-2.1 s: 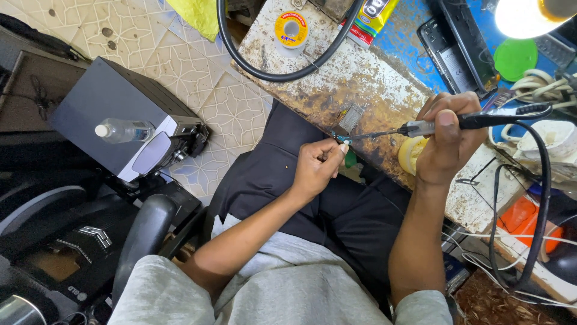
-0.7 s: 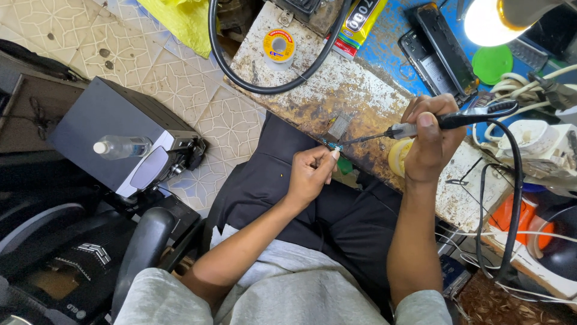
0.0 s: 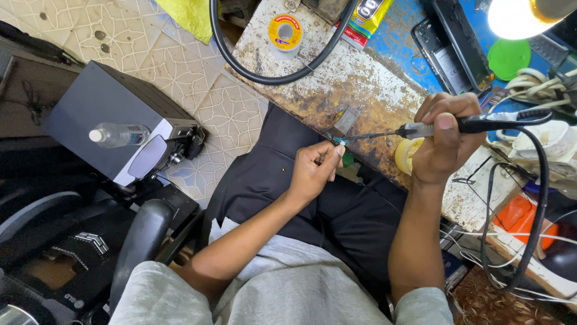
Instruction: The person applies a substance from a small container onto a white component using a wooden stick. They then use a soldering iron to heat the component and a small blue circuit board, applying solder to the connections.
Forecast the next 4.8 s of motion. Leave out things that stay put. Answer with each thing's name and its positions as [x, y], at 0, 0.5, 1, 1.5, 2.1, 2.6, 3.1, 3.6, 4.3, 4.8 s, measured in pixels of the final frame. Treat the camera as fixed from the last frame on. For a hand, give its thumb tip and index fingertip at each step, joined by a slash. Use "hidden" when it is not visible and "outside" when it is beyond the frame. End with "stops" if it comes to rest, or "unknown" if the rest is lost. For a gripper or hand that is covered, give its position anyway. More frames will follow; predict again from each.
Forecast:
soldering iron: [438, 128] [432, 130] [425, 127] [425, 126] [424, 130] [424, 131] [424, 130] [424, 129] [427, 128] [455, 123]
right hand: [442, 114]/[433, 120] [437, 116]/[432, 122] [426, 114]/[422, 121] [427, 115]/[422, 120] [424, 119]/[421, 123] [424, 119]/[422, 123] [425, 119]/[423, 123] [425, 119]/[422, 122] [429, 115]/[425, 120] [477, 116]/[462, 117]

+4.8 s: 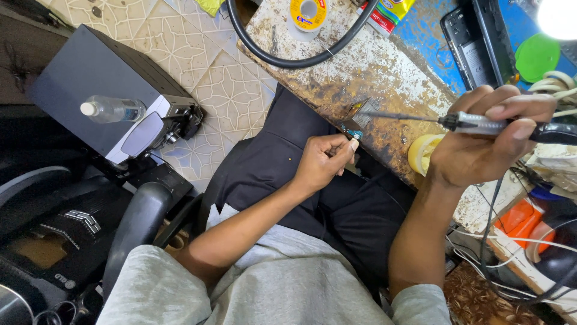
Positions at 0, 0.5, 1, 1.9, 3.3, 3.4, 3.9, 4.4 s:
soldering iron: [491, 126] [442, 104] [434, 101] [434, 101] [459, 118] stops
right hand: [520, 121]/[498, 120] [437, 105]/[440, 95] [427, 103]/[430, 93] [427, 104]/[430, 93] [467, 108]/[451, 109] stops

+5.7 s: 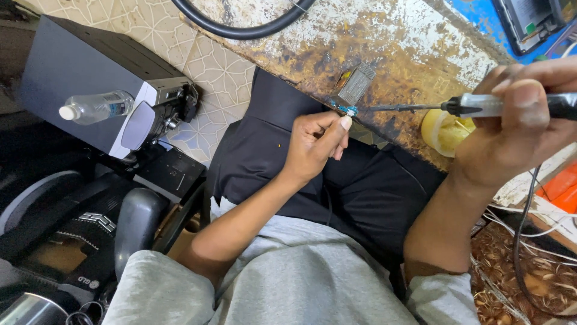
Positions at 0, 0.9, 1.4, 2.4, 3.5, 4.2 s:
soldering iron: [507, 106] [489, 95] [488, 95] [488, 152] [487, 147] [487, 146]
right hand: [525, 85]/[514, 95] [501, 72]/[493, 85] [501, 74]/[495, 83] [502, 136]/[498, 141] [498, 134]/[495, 137] [499, 133]/[496, 136]

